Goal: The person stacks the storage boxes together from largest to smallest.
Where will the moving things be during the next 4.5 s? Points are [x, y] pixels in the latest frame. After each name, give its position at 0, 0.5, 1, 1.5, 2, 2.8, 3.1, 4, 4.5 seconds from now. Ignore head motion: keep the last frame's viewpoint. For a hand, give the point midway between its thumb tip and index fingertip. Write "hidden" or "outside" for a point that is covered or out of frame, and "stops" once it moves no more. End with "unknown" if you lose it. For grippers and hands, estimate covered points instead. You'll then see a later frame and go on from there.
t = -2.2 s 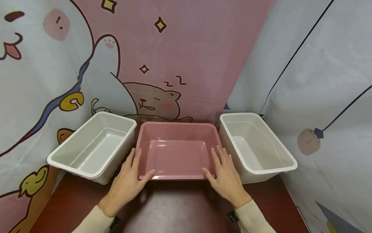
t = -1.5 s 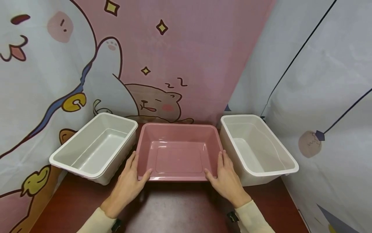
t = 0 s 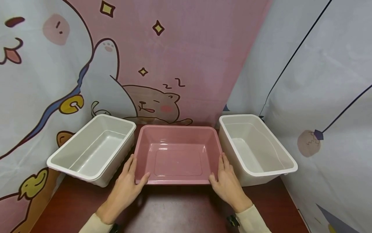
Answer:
pink plastic storage box: [178, 156] [178, 156] [178, 157] [177, 158] [176, 160] [175, 161] [176, 160] [181, 160] [188, 163]
left hand: [145, 165] [145, 165] [145, 166] [144, 168] [143, 169] [142, 172] [142, 172] [149, 167] [161, 162]
right hand: [221, 165] [221, 166] [221, 167] [222, 168] [222, 170] [223, 173] [223, 172] [226, 175] [230, 176]

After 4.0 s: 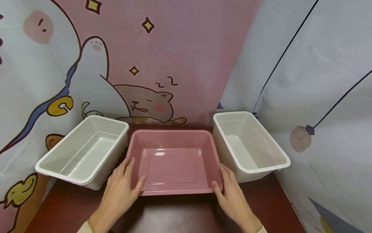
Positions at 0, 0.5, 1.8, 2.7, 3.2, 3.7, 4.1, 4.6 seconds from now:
pink plastic storage box: [173, 162] [180, 165] stops
left hand: [143, 168] [155, 163] [176, 149] [192, 139] [199, 134] [206, 131] [213, 127] [218, 124]
right hand: [220, 173] [224, 174] [245, 167] [258, 163] [264, 161] [266, 159] [267, 161] [268, 161]

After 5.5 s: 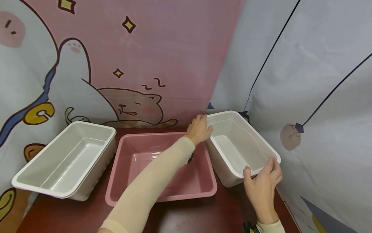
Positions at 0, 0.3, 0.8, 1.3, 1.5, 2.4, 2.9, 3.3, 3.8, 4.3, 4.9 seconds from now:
left hand: [213, 120] [211, 120] [211, 120] [211, 119] [210, 117] [204, 109] [198, 107] [187, 106] [171, 109] [160, 112] [146, 115]
right hand: [265, 163] [269, 166] [269, 165] [273, 162] [275, 159] [283, 151] [286, 146] [281, 143] [267, 141] [258, 137] [243, 132]

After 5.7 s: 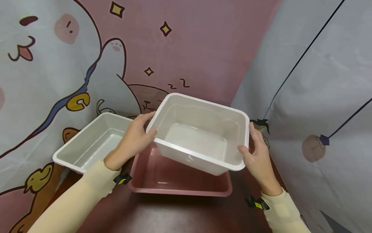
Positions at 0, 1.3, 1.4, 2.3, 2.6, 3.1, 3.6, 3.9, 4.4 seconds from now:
left hand: [158, 120] [149, 137] [148, 138] [145, 145] [145, 147] [145, 149] stops
right hand: [248, 133] [234, 136] [232, 136] [227, 140] [227, 142] [225, 143] [225, 144] stops

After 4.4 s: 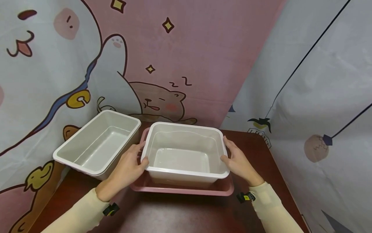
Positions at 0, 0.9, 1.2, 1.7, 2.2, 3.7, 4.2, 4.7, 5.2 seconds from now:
left hand: [148, 149] [148, 150] [148, 151] [148, 151] [144, 149] [111, 151] [98, 153] [86, 155] [77, 160]
right hand: [226, 146] [225, 145] [225, 146] [226, 145] [221, 143] [191, 133] [179, 129] [168, 123] [157, 120]

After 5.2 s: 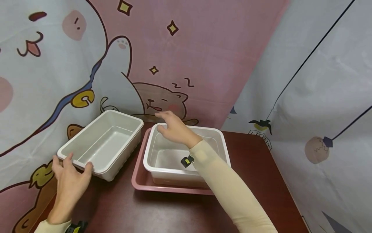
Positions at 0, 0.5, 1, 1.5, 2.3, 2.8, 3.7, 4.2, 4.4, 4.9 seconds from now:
white ribbed plastic storage box: [103, 143] [103, 143] [104, 143] [106, 143] [106, 143] [106, 143] [106, 143] [105, 142] [103, 140] [100, 136]
left hand: [82, 159] [80, 160] [78, 160] [79, 159] [81, 160] [81, 161] [81, 161] [78, 159] [77, 158] [73, 153]
right hand: [160, 120] [149, 120] [141, 121] [140, 119] [138, 124] [137, 124] [137, 127] [138, 128] [139, 127] [139, 122]

